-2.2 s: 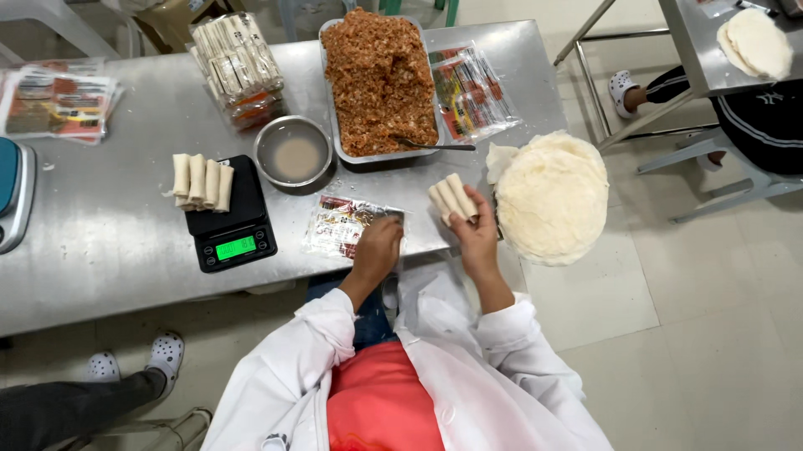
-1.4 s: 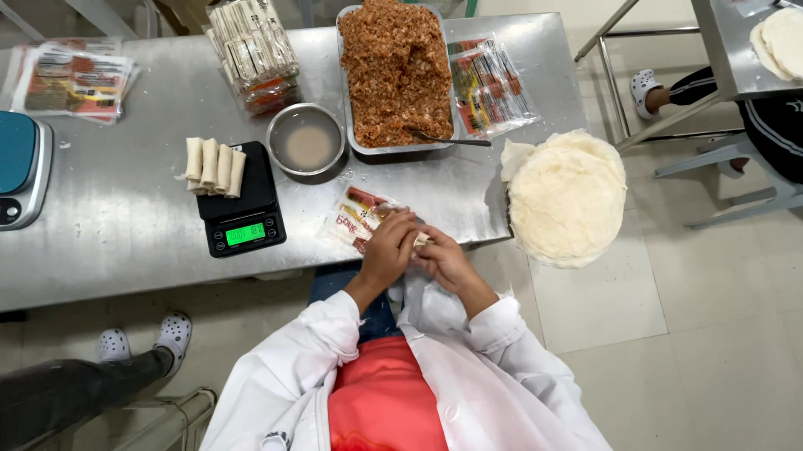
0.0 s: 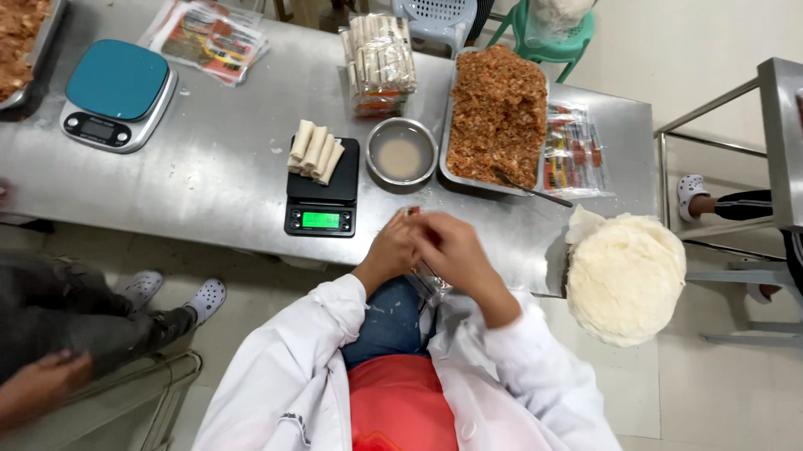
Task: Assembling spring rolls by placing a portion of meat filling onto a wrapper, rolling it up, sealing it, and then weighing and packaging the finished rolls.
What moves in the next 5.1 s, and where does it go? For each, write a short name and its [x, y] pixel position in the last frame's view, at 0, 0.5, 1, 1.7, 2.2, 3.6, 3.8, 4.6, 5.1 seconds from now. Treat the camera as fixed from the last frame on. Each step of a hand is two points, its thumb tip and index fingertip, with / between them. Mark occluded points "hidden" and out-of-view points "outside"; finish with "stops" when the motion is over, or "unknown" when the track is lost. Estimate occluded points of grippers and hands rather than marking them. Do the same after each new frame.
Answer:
printed plastic packaging bag: [429, 273] [456, 243] [456, 243] [456, 243] [456, 243] [456, 243] [456, 243] [456, 236] [457, 244]
bunch of spring rolls: hidden hidden hidden hidden hidden [414, 230] [414, 230] [414, 230] [425, 244]
bunch of spring rolls: [325, 155] [332, 149] [368, 190] [389, 200] [440, 231] [455, 238] [479, 228] [469, 279] [448, 247]
left hand: [428, 230]/[424, 225] [350, 231]/[346, 214] [363, 199]/[358, 191] [407, 194]/[403, 196] [453, 226]/[449, 219] [483, 220]/[488, 215] [495, 221]/[476, 200] [453, 260]/[450, 249] [410, 213]/[400, 203]
right hand: [402, 239]/[403, 226] [337, 172]/[331, 143] [380, 216]/[367, 190] [410, 237]/[387, 222] [471, 238]/[477, 206] [474, 246]/[476, 218] [474, 245]/[490, 213] [471, 297]/[478, 269] [449, 263]/[459, 242]

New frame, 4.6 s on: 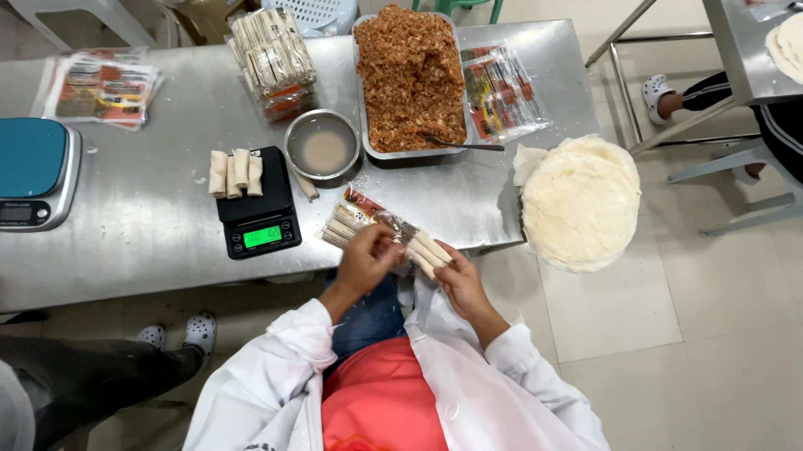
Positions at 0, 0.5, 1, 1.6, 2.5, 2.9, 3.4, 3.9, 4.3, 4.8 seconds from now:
printed plastic packaging bag: [363, 224] [378, 229] [374, 238] [368, 228] [338, 242] [345, 219] stops
bunch of spring rolls: [344, 224] [360, 235] [360, 246] [355, 233] hidden hidden hidden hidden hidden hidden
bunch of spring rolls: [428, 253] [398, 228] [385, 233] hidden hidden hidden hidden hidden hidden hidden
single spring roll: [306, 185] [306, 185] [306, 185] [306, 185] [306, 185] [305, 195] [257, 264] [304, 236] [346, 237] hidden
bunch of spring rolls: [246, 173] [246, 173] [246, 173] [246, 173] [246, 173] [246, 173] [241, 168] [316, 218] [356, 219] [373, 228]
left hand: [398, 241]/[392, 232] [349, 206]/[336, 199] [347, 206]/[342, 201] [430, 214]/[427, 212] [378, 241]/[339, 207] [295, 244]/[295, 235] [254, 241]/[256, 241] [308, 221]/[305, 205] [366, 216]/[362, 205] [398, 217]/[390, 197]
right hand: [431, 270]/[433, 241] [401, 243]/[406, 220] [393, 243]/[389, 216] [416, 243]/[412, 228] [340, 221]/[335, 214] [308, 229]/[298, 217] [250, 193]/[230, 175] [320, 224]/[320, 210] [361, 224]/[358, 198] [386, 236]/[377, 209]

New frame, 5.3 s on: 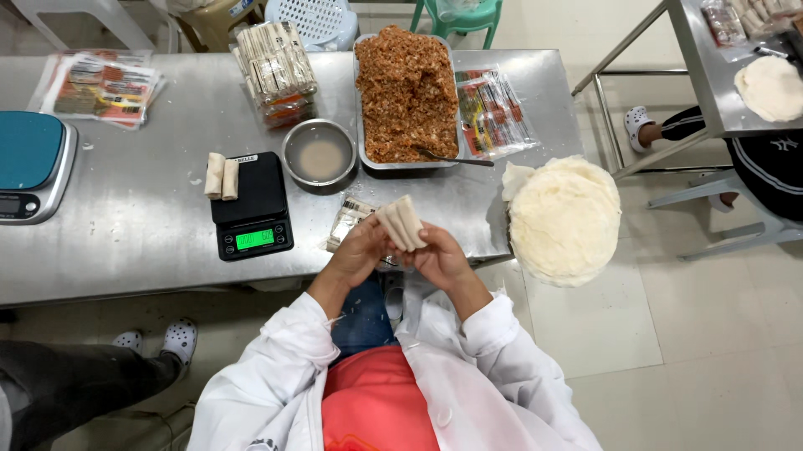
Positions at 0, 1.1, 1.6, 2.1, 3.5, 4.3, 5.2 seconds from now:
printed plastic packaging bag: [353, 224] [393, 236] [391, 237] [390, 237] [355, 245] [355, 245] [388, 235]
bunch of spring rolls: [401, 223] [441, 259] [402, 241] [393, 253] hidden hidden hidden
bunch of spring rolls: [222, 177] [222, 177] [222, 177] [222, 177] [365, 216] [423, 208] [414, 231]
left hand: [384, 227]/[394, 215] [374, 210]/[366, 200] [359, 226]/[368, 208] [375, 231]/[369, 206] [380, 216]/[375, 202] [409, 202]/[406, 181] [368, 222]/[368, 207]
right hand: [415, 235]/[400, 221] [448, 266]/[445, 239] [408, 257]/[403, 234] [397, 267]/[399, 261] [377, 226]/[379, 203] [432, 224]/[438, 196] [425, 241]/[421, 219]

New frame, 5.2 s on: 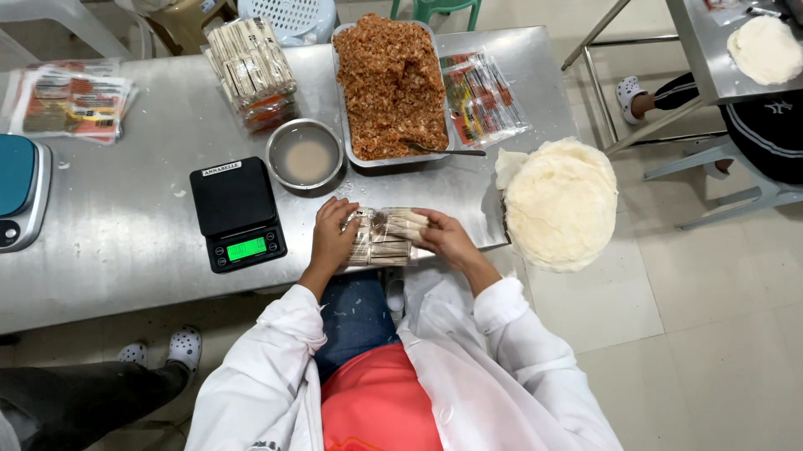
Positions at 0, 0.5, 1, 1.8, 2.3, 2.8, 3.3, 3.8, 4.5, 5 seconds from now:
printed plastic packaging bag: [378, 237] [379, 237] [367, 238] [376, 214] [328, 131] [236, 47] [232, 44] [232, 48] [186, 59] [186, 59]
stack of packaged spring rolls: [252, 74] [252, 74] [252, 74] [252, 74] [252, 74] [252, 74] [248, 78] [246, 78] [193, 79] [193, 79]
left hand: [358, 221]/[357, 205] [360, 222]/[357, 204] [391, 278]/[392, 228] [362, 187]/[366, 179] [339, 148]/[323, 129] [236, 104]/[247, 65] [250, 95]/[233, 60] [218, 48]/[205, 50] [119, 100]/[112, 97] [368, 212]/[370, 211]
right hand: [418, 236]/[412, 214] [414, 240]/[408, 223] [405, 268]/[407, 266] [424, 191]/[400, 189] [423, 203]/[419, 183] [415, 224]/[415, 207] [267, 90]/[266, 42] [230, 33]/[253, 39] [288, 232]/[284, 200] [462, 223]/[475, 200]

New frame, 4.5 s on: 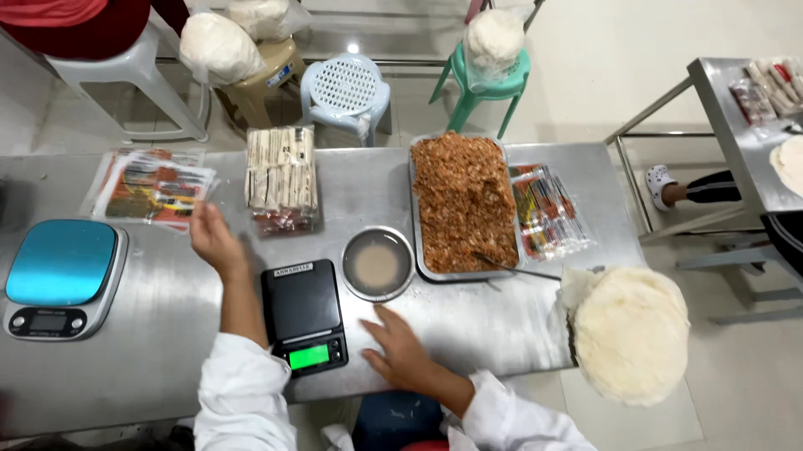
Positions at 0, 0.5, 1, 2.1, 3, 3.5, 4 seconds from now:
thin sheaf of round wrappers: hidden hidden [636, 319] [498, 349] [632, 325] [631, 335] [631, 335]
round translucent wrapper: hidden hidden hidden [480, 362] [463, 351] [467, 375] [474, 336]
left hand: [215, 208]/[207, 202] [439, 331]/[441, 328] [446, 340]/[447, 339] [459, 366]/[461, 347] [421, 339]/[425, 333] [459, 349]/[459, 336] [438, 352]/[443, 332]
right hand: [362, 352]/[360, 316] [538, 353]/[555, 332] [605, 328]/[610, 329] [473, 358]/[478, 342] [682, 340]/[698, 333] [479, 345]/[476, 345] [516, 323]/[515, 321]

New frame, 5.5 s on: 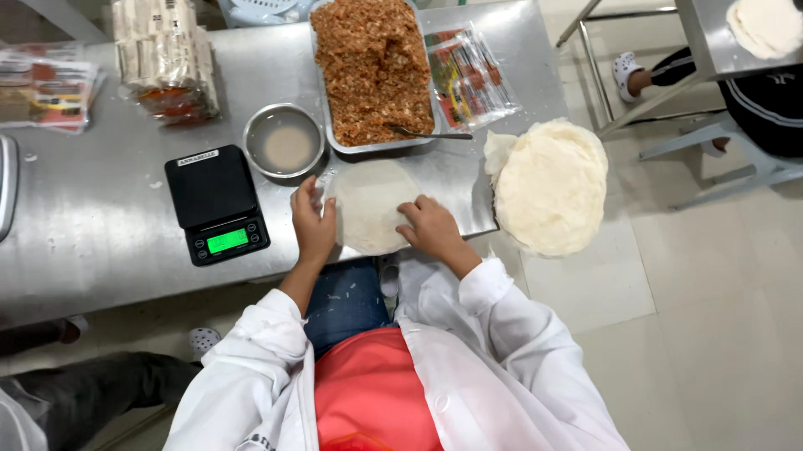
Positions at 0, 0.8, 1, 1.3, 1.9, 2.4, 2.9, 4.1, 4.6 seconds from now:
round translucent wrapper: [374, 207] [381, 218] [378, 218] [383, 220] [380, 254] [377, 230] [374, 229] [359, 217] [359, 217]
round translucent wrapper: hidden hidden hidden hidden [386, 217] [425, 214] [548, 199] [413, 205] [421, 218]
left hand: [332, 201]/[316, 182] [381, 269]/[383, 267] [375, 265]/[375, 267] [369, 255]/[356, 261] [353, 251]/[358, 230] [346, 198]/[350, 219] [360, 216]/[349, 186] [408, 211]/[383, 167] [423, 235]/[421, 229]
right hand: [399, 233]/[400, 212] [389, 259]/[385, 241] [377, 263]/[375, 253] [375, 240]/[376, 240] [397, 212]/[395, 204] [455, 185]/[449, 191] [565, 196]/[582, 180] [442, 187]/[435, 187] [433, 177]/[431, 176]

